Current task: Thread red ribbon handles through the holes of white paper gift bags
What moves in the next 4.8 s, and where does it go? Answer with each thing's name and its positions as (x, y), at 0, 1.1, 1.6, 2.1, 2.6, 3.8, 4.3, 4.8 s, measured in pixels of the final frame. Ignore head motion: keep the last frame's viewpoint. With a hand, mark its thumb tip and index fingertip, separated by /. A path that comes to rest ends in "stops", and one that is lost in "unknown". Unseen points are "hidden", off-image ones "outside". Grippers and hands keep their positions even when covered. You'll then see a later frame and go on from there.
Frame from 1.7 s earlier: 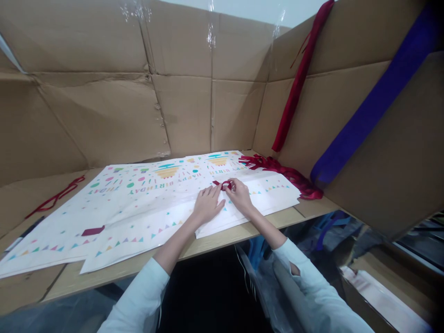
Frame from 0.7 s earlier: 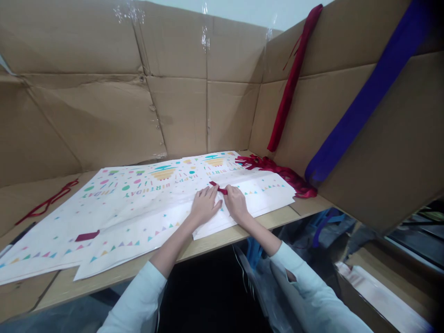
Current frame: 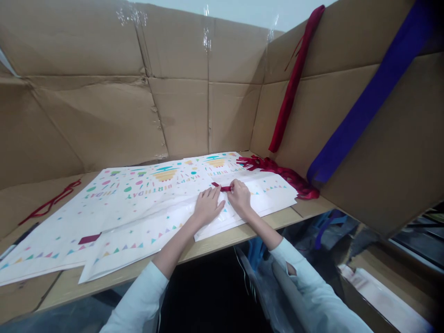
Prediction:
white birthday gift bag: (160, 208) (173, 205) (191, 199) stops
red ribbon handle: (223, 188) (234, 190) (251, 187) (247, 186) (246, 185) (247, 185) (245, 184) (241, 183)
left hand: (224, 201)/(220, 186) (234, 203)/(232, 189) (253, 201)/(249, 186) (253, 200)/(248, 185) (252, 200)/(247, 183) (252, 200)/(247, 184) (252, 200)/(246, 186) (142, 205)/(145, 206)
right hand: (232, 190)/(231, 188) (248, 191)/(247, 193) (262, 187)/(261, 189) (254, 188)/(252, 190) (251, 188)/(248, 190) (253, 190)/(250, 184) (247, 191)/(243, 185) (239, 197)/(242, 185)

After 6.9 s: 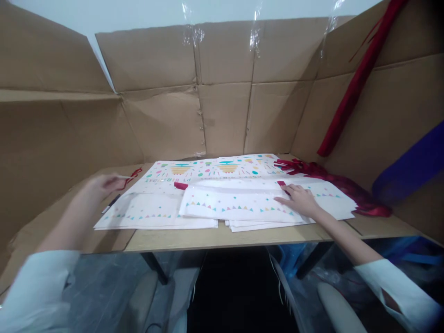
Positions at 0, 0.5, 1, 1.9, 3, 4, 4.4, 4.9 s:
thin metal threading rod: (142, 180) (158, 190) (176, 201) (174, 196) stops
right hand: (276, 197)/(281, 188) (276, 197)/(280, 188) (289, 181)/(281, 186) (288, 187)/(282, 180) (284, 190)/(280, 185) (281, 193)/(280, 184) (278, 195)/(280, 184) (278, 195)/(279, 183)

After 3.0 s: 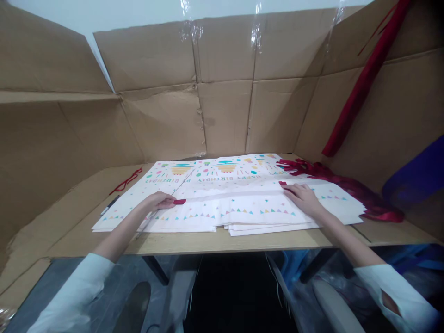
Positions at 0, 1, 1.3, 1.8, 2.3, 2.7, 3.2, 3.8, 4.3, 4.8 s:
right hand: (286, 192)/(281, 186) (282, 194)/(282, 185) (280, 197)/(282, 185) (279, 197)/(281, 184) (279, 197)/(281, 184) (279, 197)/(281, 184) (279, 197)/(290, 179) (281, 193)/(290, 197) stops

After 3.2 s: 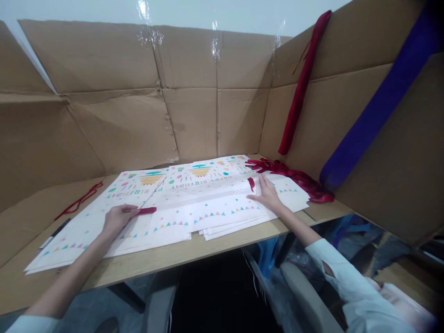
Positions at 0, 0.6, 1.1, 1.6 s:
right hand: (248, 195)/(256, 178) (249, 192)/(257, 195) (247, 190)/(256, 191) (252, 186)/(255, 193)

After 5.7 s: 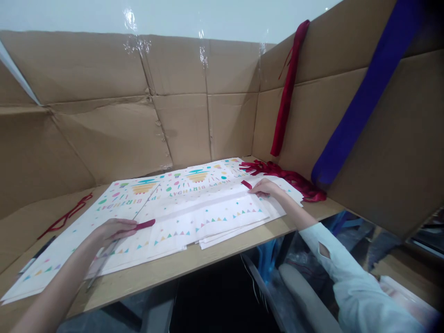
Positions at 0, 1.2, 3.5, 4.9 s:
left hand: (136, 226)/(134, 221) (143, 224)/(141, 219) (140, 220)/(140, 219) (137, 212)/(138, 213)
right hand: (247, 193)/(257, 192) (254, 187)/(262, 191) (254, 189)/(262, 194) (253, 190)/(257, 192)

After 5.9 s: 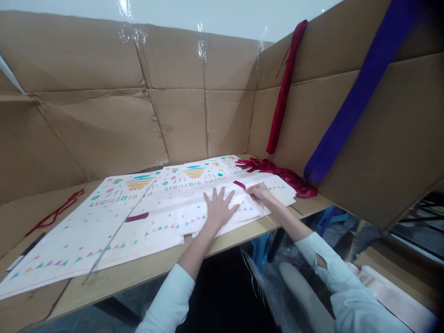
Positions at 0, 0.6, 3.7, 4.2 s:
white birthday gift bag: (196, 200) (196, 200) (230, 191) (230, 191)
red ribbon handle: (240, 185) (240, 183) (266, 173) (266, 173)
left hand: (240, 205)/(234, 191) (240, 205)/(234, 191) (221, 228)/(219, 218) (224, 236)/(223, 227)
right hand: (246, 192)/(247, 193) (244, 187)/(249, 192) (267, 175)/(273, 179) (269, 178)/(274, 176)

